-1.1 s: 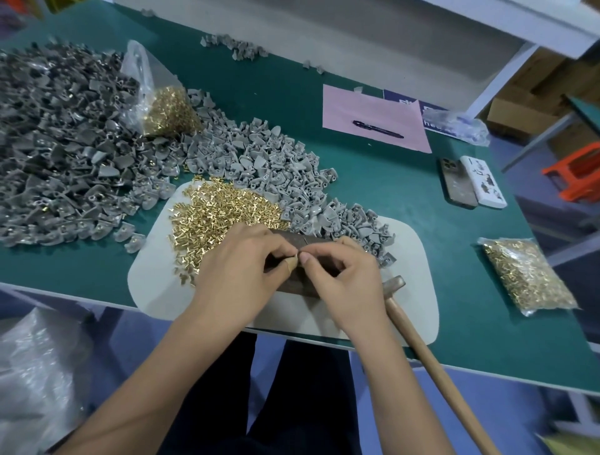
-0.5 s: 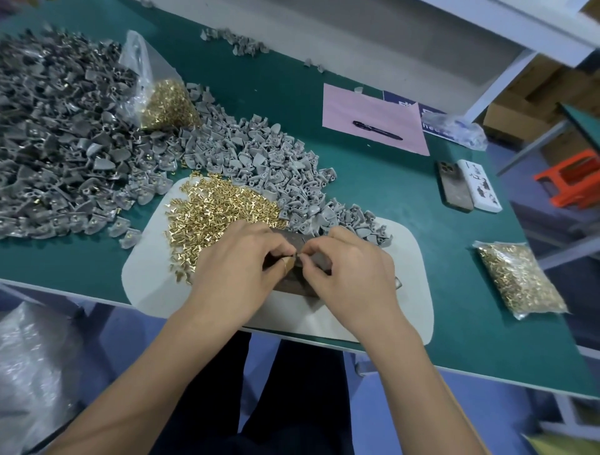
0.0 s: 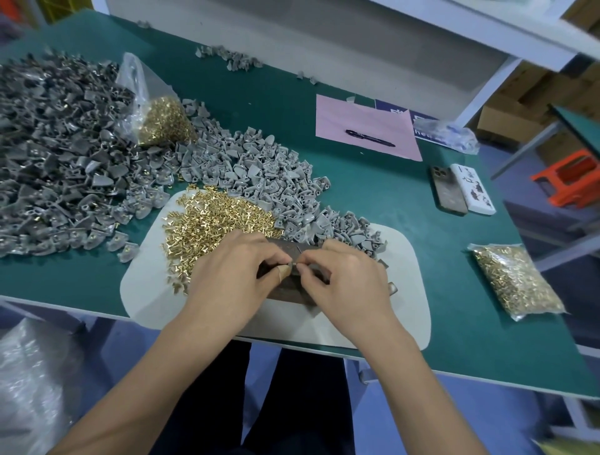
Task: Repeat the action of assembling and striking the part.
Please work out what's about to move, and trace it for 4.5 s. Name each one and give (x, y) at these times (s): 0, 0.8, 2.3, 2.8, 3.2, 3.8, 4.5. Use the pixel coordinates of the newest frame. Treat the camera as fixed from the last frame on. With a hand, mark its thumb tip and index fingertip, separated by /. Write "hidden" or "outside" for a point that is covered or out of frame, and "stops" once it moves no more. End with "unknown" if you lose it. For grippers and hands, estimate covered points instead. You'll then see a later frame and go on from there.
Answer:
hammer with wooden handle: (392, 289) (392, 289) (351, 266) (334, 253) (343, 244) (333, 253) (341, 248)
right hand: (301, 265)/(302, 268) (299, 262)/(301, 268) (358, 276)/(350, 301) (349, 264)/(333, 250) (359, 261)/(343, 247) (347, 272)/(335, 252) (353, 266)/(347, 246)

